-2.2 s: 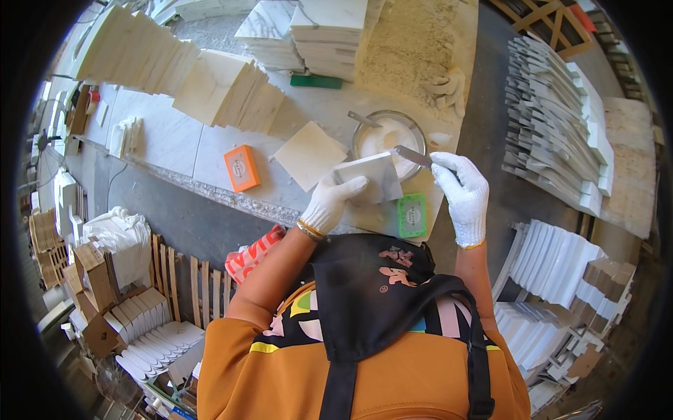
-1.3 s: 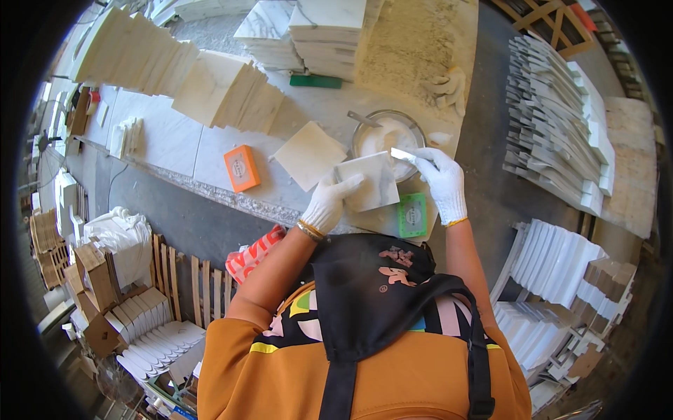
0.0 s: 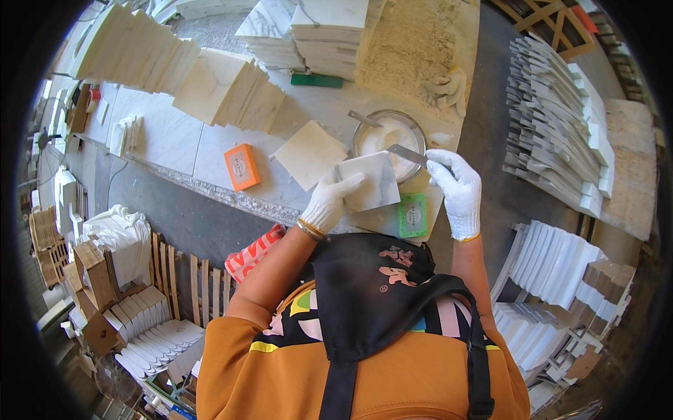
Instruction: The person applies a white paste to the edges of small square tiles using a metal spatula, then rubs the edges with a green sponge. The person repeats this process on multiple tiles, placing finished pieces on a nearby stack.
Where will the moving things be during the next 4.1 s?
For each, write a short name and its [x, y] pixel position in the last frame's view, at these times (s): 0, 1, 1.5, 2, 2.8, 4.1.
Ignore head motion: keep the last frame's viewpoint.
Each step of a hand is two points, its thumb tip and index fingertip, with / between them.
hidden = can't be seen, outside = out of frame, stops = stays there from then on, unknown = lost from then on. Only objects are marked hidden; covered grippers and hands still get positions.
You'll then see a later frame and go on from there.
flat metal spatula blade: [408, 154] [415, 170] stops
small white squeeze bottle: [442, 139] [442, 139] [442, 137] [434, 166] [430, 174] [429, 170]
right hand: [431, 165]/[430, 154] [426, 167]/[433, 158] [430, 142]/[439, 129] [426, 177]/[432, 154] [421, 183]/[423, 167] [422, 179]/[425, 166]

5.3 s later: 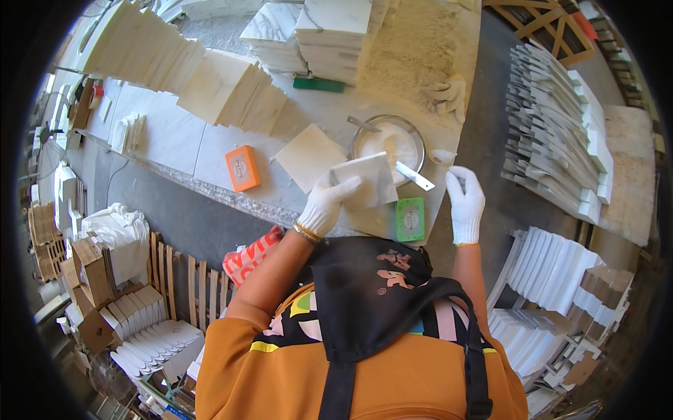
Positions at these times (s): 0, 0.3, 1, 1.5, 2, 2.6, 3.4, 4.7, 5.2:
flat metal spatula blade: [414, 176] [414, 174] [405, 163] [411, 158] [409, 156] [407, 157] [401, 159] [406, 158] [407, 157]
right hand: [446, 176]/[450, 170] [415, 178]/[418, 167] [415, 165]/[412, 160] [429, 169]/[427, 159] [427, 168]/[427, 156] [426, 170]/[426, 158] [412, 160]/[411, 154] [425, 169]/[425, 156] [424, 166]/[423, 157]

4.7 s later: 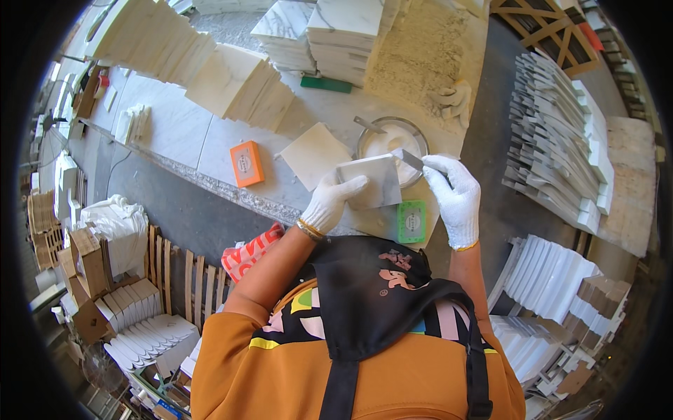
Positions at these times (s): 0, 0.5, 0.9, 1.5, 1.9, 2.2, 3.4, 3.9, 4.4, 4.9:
flat metal spatula blade: [411, 160] [412, 159] [409, 176] stops
small white squeeze bottle: [447, 159] [447, 159] [447, 159] [445, 159] [454, 167] [440, 179] [431, 187] [431, 186] [460, 165] [443, 162]
right hand: [429, 172]/[429, 159] [428, 169]/[427, 160] [423, 184]/[427, 174] [437, 166]/[452, 150] [445, 175]/[449, 161] [436, 191]/[439, 172] [426, 197]/[429, 180] [427, 196]/[429, 180] [454, 172]/[460, 160] [434, 168]/[443, 157]

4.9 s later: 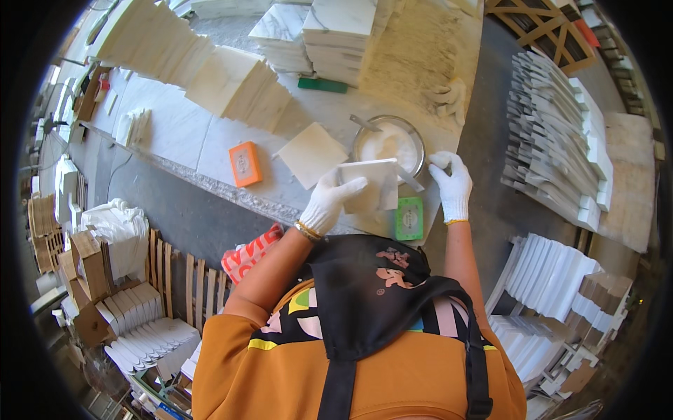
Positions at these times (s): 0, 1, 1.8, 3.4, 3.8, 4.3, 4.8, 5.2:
small square white marble tile: [368, 186] [364, 184] [367, 183] [365, 171] [337, 170] [321, 185] [339, 207] [403, 219]
flat metal spatula blade: [409, 178] [404, 174] [410, 157] [408, 167] [433, 199] [382, 206] [414, 214] [443, 229]
left hand: [362, 180]/[364, 168] [356, 178]/[359, 169] [361, 180]/[362, 169] [367, 164]/[368, 151] [332, 160]/[335, 151] [312, 178]/[316, 165] [333, 202]/[334, 187] [407, 218]/[403, 207]
right hand: [431, 166]/[440, 155] [412, 181]/[414, 169] [429, 166]/[423, 158] [416, 179]/[416, 162] [437, 212]/[440, 206] [392, 214]/[395, 208] [419, 221]/[419, 217] [443, 237]/[441, 235]

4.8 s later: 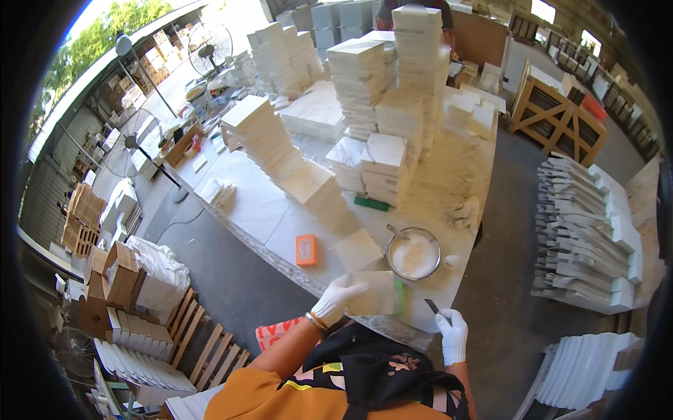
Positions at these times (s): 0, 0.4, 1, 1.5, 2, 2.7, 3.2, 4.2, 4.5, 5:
small square white marble tile: [371, 293] [424, 312] [427, 307] [430, 311] [434, 306] [435, 306] [437, 306] [434, 304] [432, 303] [438, 304]
flat metal spatula blade: [433, 308] [458, 322] [449, 319] [448, 319] [460, 318] [456, 320] [458, 317] [464, 328] [462, 333] [470, 320]
left hand: [367, 286]/[370, 279] [427, 310]/[425, 303] [432, 303]/[430, 284] [433, 323]/[436, 291] [443, 319]/[448, 294] [449, 304]/[446, 304] [459, 318]/[451, 316] [434, 320]/[434, 302] [428, 320]/[433, 300] [426, 321]/[438, 303]
right hand: [438, 317]/[439, 315] [460, 331]/[459, 331] [450, 330]/[448, 330] [448, 329]/[446, 328] [462, 330]/[463, 319] [453, 338]/[459, 314] [453, 335]/[462, 311] [466, 342]/[465, 333] [467, 341]/[464, 337] [475, 328]/[473, 323]

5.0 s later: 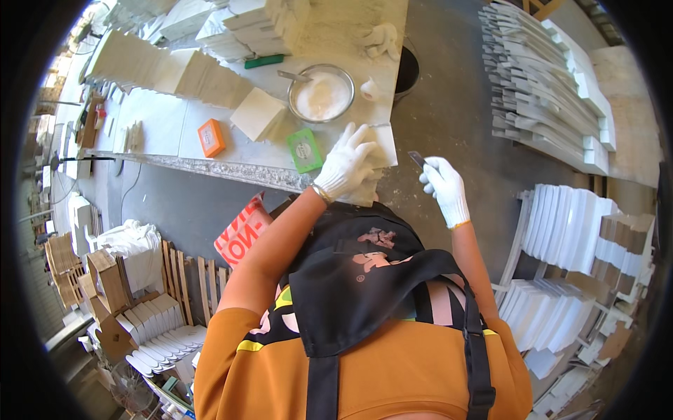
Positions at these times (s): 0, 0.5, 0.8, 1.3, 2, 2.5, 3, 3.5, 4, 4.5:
small square white marble tile: [374, 147] [376, 148] [376, 147] [375, 146] [376, 146] [374, 146] [373, 148] [375, 147] [373, 148] [347, 152]
flat metal spatula blade: [419, 161] [397, 154] [398, 158] [395, 157] [402, 153] [394, 154] [375, 164] [397, 155] [371, 142] [349, 113]
left hand: [367, 171]/[373, 146] [374, 173]/[375, 144] [374, 174]/[374, 144] [374, 172]/[373, 144] [372, 173]/[372, 145] [370, 172]/[372, 145] [372, 171]/[374, 146] [374, 168]/[376, 143] [381, 153]/[379, 155] [327, 163]/[317, 140]
right hand: [427, 169]/[424, 164] [407, 162]/[401, 149] [406, 172]/[402, 155] [401, 173]/[398, 153] [411, 167]/[406, 150] [399, 170]/[393, 153] [389, 177]/[384, 161] [406, 168]/[403, 150] [382, 164]/[382, 133] [358, 128]/[355, 112]

